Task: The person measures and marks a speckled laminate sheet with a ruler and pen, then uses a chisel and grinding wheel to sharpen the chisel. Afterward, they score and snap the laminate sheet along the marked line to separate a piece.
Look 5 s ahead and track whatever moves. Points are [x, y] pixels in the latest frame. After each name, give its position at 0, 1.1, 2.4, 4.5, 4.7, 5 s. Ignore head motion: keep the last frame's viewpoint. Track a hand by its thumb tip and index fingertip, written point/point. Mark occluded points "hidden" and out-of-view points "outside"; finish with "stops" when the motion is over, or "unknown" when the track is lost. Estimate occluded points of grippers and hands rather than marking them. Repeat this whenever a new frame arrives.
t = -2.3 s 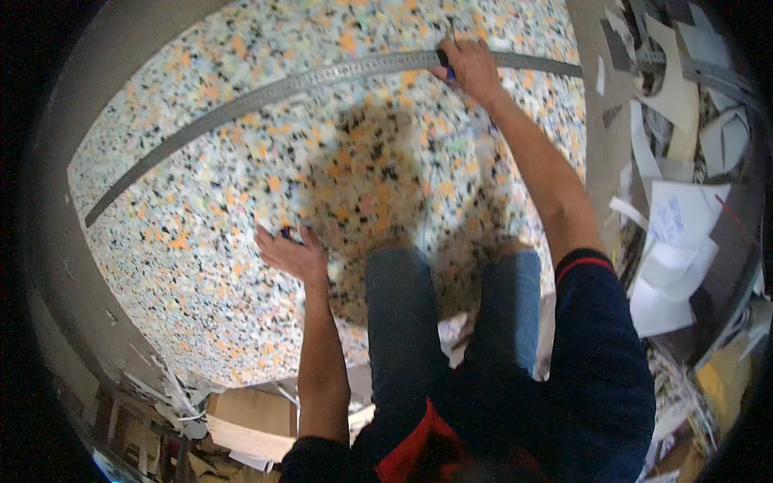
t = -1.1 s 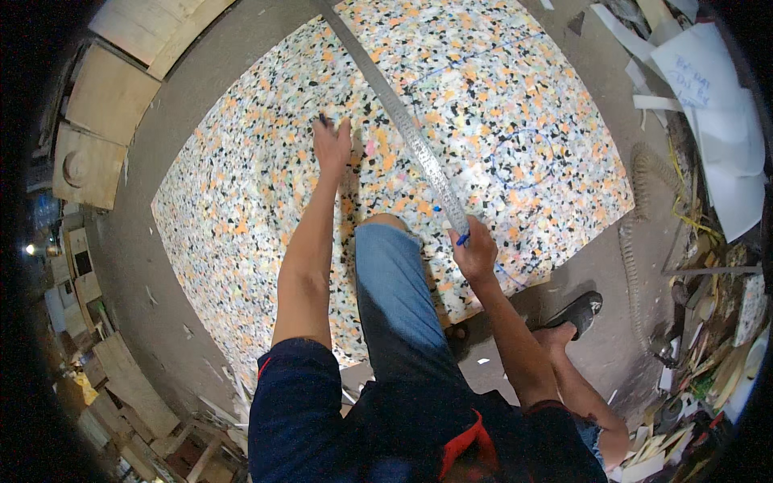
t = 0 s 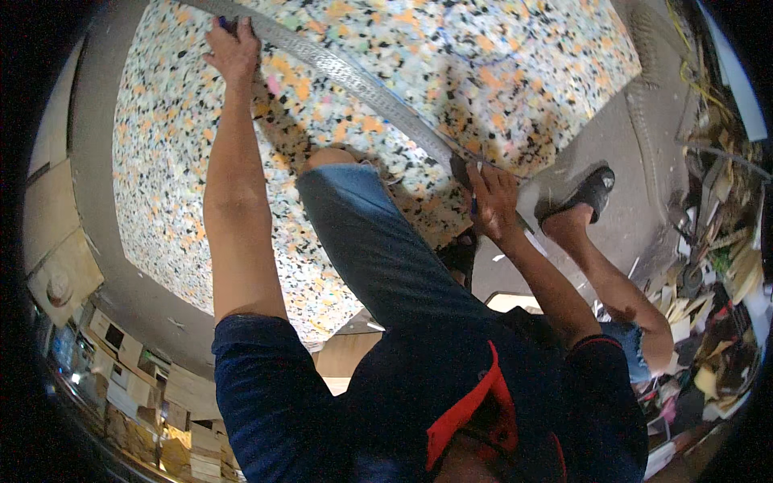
long steel ruler: [350, 78] [310, 46] [279, 21] [386, 96] [390, 102] [354, 72]
blue pen: [475, 203] [389, 47] outside [527, 221] [520, 213] [453, 127]
blue pen cap: [226, 23] [242, 22] [259, 19] hidden hidden [238, 23]
left hand: [248, 21]/[219, 19] [253, 21]/[222, 20] [268, 25]/[252, 25] unknown
right hand: [472, 192]/[471, 164] [375, 46]/[371, 25] outside [538, 234]/[522, 213] [525, 218]/[519, 206] [456, 126]/[461, 126]

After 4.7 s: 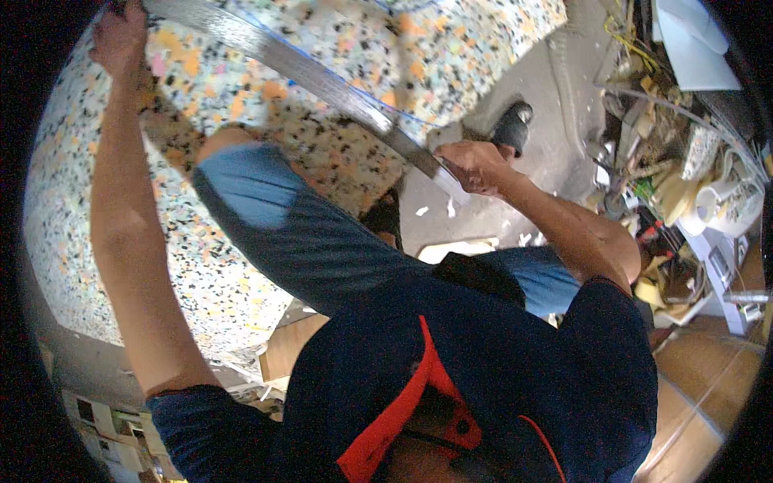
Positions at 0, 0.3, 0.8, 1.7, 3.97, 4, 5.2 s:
long steel ruler: [290, 63] [263, 37] [241, 16] outside [207, 26] [208, 25] hidden
blue pen: [444, 163] [366, 78] hidden hidden [245, 115] [247, 111] [244, 106]
blue pen cap: hidden [126, 4] outside outside hidden hidden hidden
right hand: [451, 167]/[442, 156] [373, 78]/[378, 77] unknown

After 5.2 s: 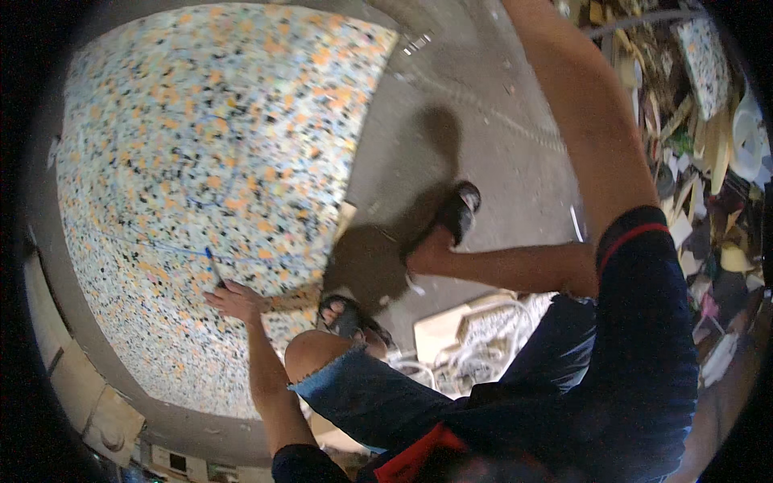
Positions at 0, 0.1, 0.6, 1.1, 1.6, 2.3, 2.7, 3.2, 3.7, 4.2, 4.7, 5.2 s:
blue pen: [215, 268] [209, 269] [518, 189] [626, 165] [629, 103] stops
long blade with light wooden handle: hidden hidden hidden hidden hidden [659, 159] [659, 159] [656, 162] [648, 194] [663, 196] [655, 199] [650, 205]
clear glass jar: hidden hidden hidden hidden hidden hidden [651, 157] [651, 157] [651, 157] [649, 157] [644, 148] [640, 174]
left hand: [225, 280]/[217, 286] [218, 282]/[213, 287] [475, 211]/[459, 208] [534, 254]/[513, 229] [536, 352]/[512, 338] [636, 272]/[630, 270] [667, 218]/[660, 222] [664, 176]/[654, 174] [650, 194]/[645, 192] [637, 165]/[641, 155] [637, 157]/[637, 144] [634, 180]/[634, 166]
right hand: outside outside [522, 191]/[511, 192] [617, 183]/[612, 180] [609, 132]/[607, 125] [584, 294]/[582, 294] [635, 223]/[633, 220] [640, 184]/[635, 182] [634, 226]/[631, 216] [650, 214]/[649, 209] [642, 224]/[643, 220] [641, 228]/[642, 224]

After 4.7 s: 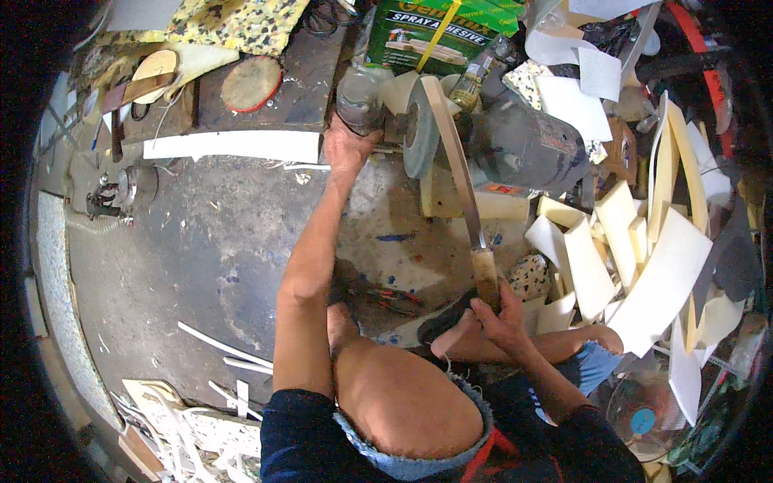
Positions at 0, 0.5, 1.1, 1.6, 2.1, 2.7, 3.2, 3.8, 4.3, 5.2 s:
long blade with light wooden handle: [469, 211] [466, 238] [393, 249] [377, 255] [367, 275] [360, 252] [178, 270] [187, 278] [221, 265] [215, 245]
clear glass jar: [360, 99] [330, 166] [233, 171] [221, 177] stops
thin blade with dark wooden handle: [184, 106] [184, 106] [184, 106] [184, 106] [184, 106] [184, 106] [184, 106] [215, 126] [300, 178] [284, 152]
left hand: [380, 134]/[345, 107] [355, 193]/[305, 161] [263, 185]/[217, 181] [261, 202]/[258, 197] [278, 173]/[285, 190] [269, 187]/[288, 189] [206, 266]/[204, 257] [206, 290]/[193, 257] [239, 280]/[231, 245] [232, 261]/[218, 225]
right hand: [473, 303]/[482, 290] [479, 316]/[487, 302] [441, 340]/[440, 306] [434, 331]/[431, 305] [434, 331]/[435, 314] [408, 323]/[413, 299] [242, 243]/[240, 229] [200, 120]/[216, 105] [323, 211]/[316, 168] [307, 172]/[300, 146]

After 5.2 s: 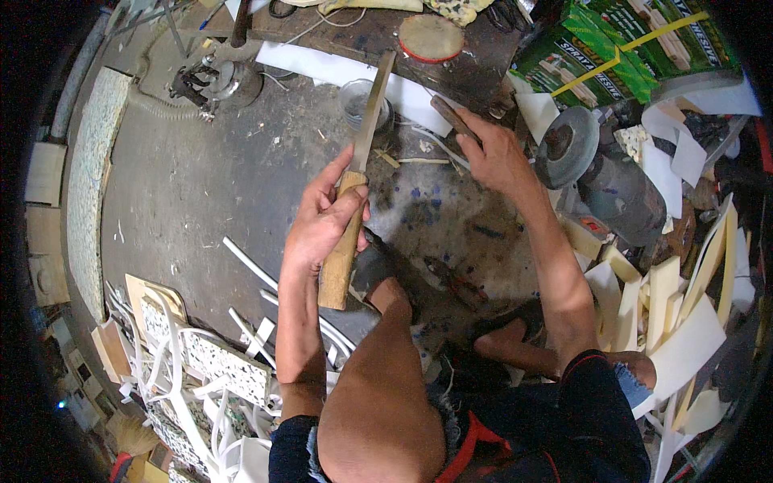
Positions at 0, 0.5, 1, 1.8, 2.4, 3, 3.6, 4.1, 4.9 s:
long blade with light wooden handle: [358, 167] [358, 168] [356, 162] [360, 163] [356, 165] [354, 165] [304, 216] [288, 253] [331, 210]
thin blade with dark wooden handle: [448, 114] [435, 137] [448, 142] [440, 116] [441, 119] [422, 146] [432, 111] [417, 92] [390, 62]
left hand: [363, 191]/[351, 150] [367, 192]/[352, 151] [338, 177]/[368, 150] [337, 176]/[365, 143] [335, 176]/[363, 141] [332, 178]/[358, 144] [282, 231]/[316, 194] [275, 230]/[288, 205] [314, 186]/[328, 171]
right hand: [463, 141]/[461, 115] [457, 159]/[453, 127] [461, 180]/[463, 140] [453, 145]/[453, 118] [458, 143]/[456, 117] [449, 178]/[440, 139] [442, 147]/[453, 112] [357, 47]/[362, 44] [578, 218]/[579, 234]

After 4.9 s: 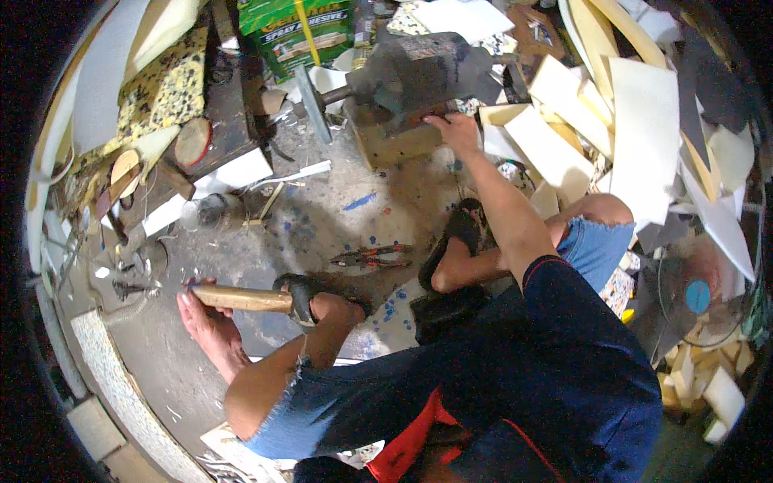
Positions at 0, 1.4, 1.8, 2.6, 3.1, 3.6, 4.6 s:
long blade with light wooden handle: [205, 295] [344, 157] [343, 152] [348, 148] [373, 177] [394, 220] [343, 152]
left hand: [183, 292]/[191, 276] [327, 139]/[314, 121] [329, 133]/[319, 117] [329, 124]/[325, 111] [336, 132]/[329, 118] [342, 154]/[331, 133] [323, 129]/[319, 116]
right hand: [427, 120]/[444, 128] [355, 185]/[355, 188] [350, 178]/[353, 183] [350, 179]/[351, 183] [378, 217]/[374, 205] [412, 277]/[407, 247] [348, 186]/[351, 190]

